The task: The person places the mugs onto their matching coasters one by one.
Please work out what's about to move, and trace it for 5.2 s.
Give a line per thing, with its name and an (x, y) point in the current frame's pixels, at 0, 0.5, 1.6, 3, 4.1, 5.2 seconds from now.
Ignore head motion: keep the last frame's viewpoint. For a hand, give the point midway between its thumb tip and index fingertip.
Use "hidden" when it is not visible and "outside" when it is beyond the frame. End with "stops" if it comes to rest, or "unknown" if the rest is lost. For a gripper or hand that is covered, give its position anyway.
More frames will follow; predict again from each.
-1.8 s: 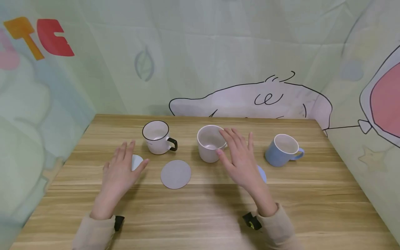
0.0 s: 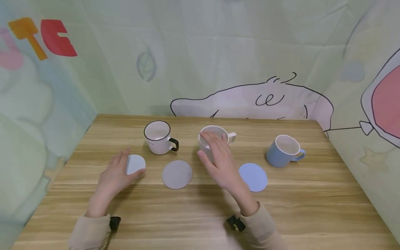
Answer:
left hand: (131, 159) (130, 163) (125, 168) (121, 170) stops
right hand: (192, 142) (187, 143) (178, 144) (168, 144) (165, 143) (165, 141)

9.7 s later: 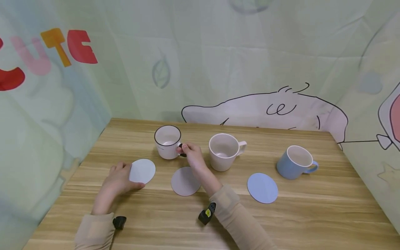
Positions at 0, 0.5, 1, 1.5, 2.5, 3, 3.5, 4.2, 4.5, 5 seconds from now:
white mug with black rim and handle: (169, 142) (167, 143) (166, 144) (165, 146) (160, 148) (158, 150) (155, 152) (151, 155) (150, 157) (147, 158)
right hand: (174, 147) (173, 147) (172, 148) (172, 150) (168, 152) (165, 154) (163, 156) (159, 159) (158, 160) (155, 162)

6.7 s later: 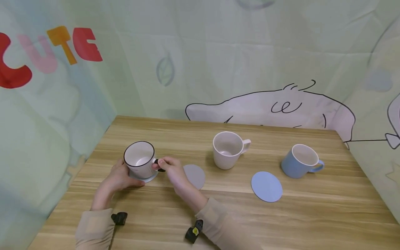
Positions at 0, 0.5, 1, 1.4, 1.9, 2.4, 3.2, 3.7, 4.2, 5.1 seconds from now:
left hand: (132, 169) (132, 170) (132, 169) (133, 170) (135, 170) (136, 166) (127, 159) (125, 158) (125, 157) (131, 156)
right hand: (150, 162) (149, 162) (147, 162) (148, 163) (150, 163) (154, 161) (155, 158) (161, 157) (168, 158) (184, 156)

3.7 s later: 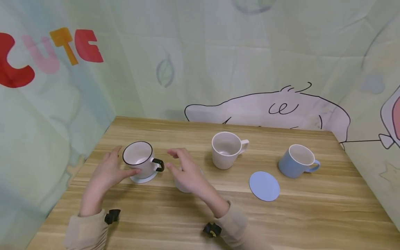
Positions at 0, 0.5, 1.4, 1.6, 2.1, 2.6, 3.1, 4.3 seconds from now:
left hand: (125, 158) (125, 156) (131, 155) (132, 155) (135, 154) (141, 154) (151, 156) (168, 161)
right hand: (160, 157) (168, 158) (183, 156) (187, 154) (193, 150) (204, 144) (215, 138) (233, 133)

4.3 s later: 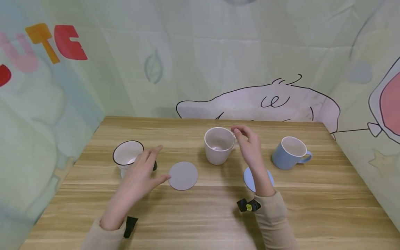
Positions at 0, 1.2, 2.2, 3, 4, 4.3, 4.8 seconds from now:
left hand: (160, 160) (171, 166) (172, 171) (173, 173) stops

